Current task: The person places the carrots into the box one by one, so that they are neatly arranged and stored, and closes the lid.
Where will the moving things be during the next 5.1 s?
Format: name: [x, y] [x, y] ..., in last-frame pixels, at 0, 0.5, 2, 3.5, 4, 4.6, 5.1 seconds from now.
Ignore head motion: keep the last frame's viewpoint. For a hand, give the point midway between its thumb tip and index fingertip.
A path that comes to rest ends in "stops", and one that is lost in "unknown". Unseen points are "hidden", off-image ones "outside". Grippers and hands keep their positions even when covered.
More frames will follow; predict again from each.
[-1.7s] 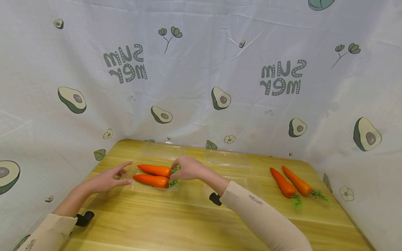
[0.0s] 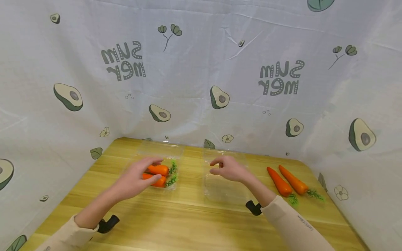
left hand: [169, 170] [185, 179] [211, 184] [214, 182] stops
right hand: [217, 170] [226, 171] [255, 175] [280, 182] [291, 181] [296, 182] [297, 186]

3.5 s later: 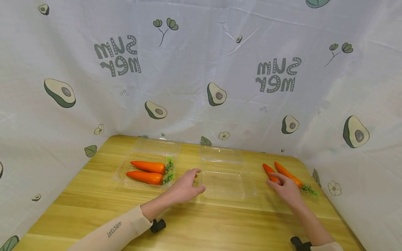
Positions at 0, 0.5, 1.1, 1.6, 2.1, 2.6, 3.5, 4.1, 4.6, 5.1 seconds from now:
right hand: [277, 179] [287, 177] [292, 179] [292, 182] [292, 183] stops

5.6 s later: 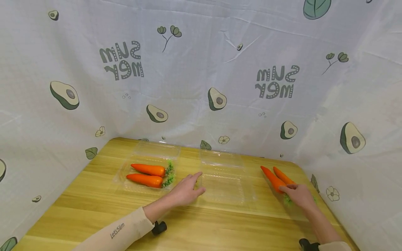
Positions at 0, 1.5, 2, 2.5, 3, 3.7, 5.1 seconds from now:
orange carrot with green leaves: [274, 181] [262, 172] [257, 171] [253, 171] [247, 171] [240, 174] [226, 177]
right hand: [291, 188] [280, 179] [275, 178] [271, 177] [266, 177] [258, 178] [243, 180]

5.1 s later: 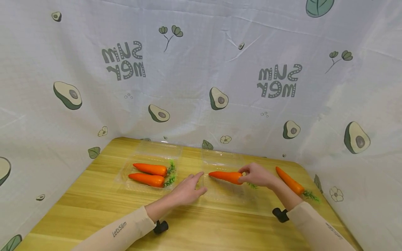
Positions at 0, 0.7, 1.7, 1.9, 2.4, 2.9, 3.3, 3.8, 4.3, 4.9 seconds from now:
right hand: [245, 180] [246, 180] [244, 180] [243, 179] [243, 178] [242, 177] [243, 178] [246, 177] [250, 177] [258, 176]

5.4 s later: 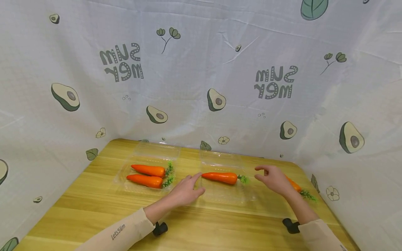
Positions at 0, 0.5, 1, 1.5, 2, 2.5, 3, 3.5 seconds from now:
orange carrot with green leaves: [294, 184] [294, 184] [294, 184] [294, 184] [294, 184] [294, 184] [294, 184] [283, 179]
right hand: [263, 174] [271, 171] [278, 172] [284, 172] [289, 172] [294, 174] [297, 176] [301, 181]

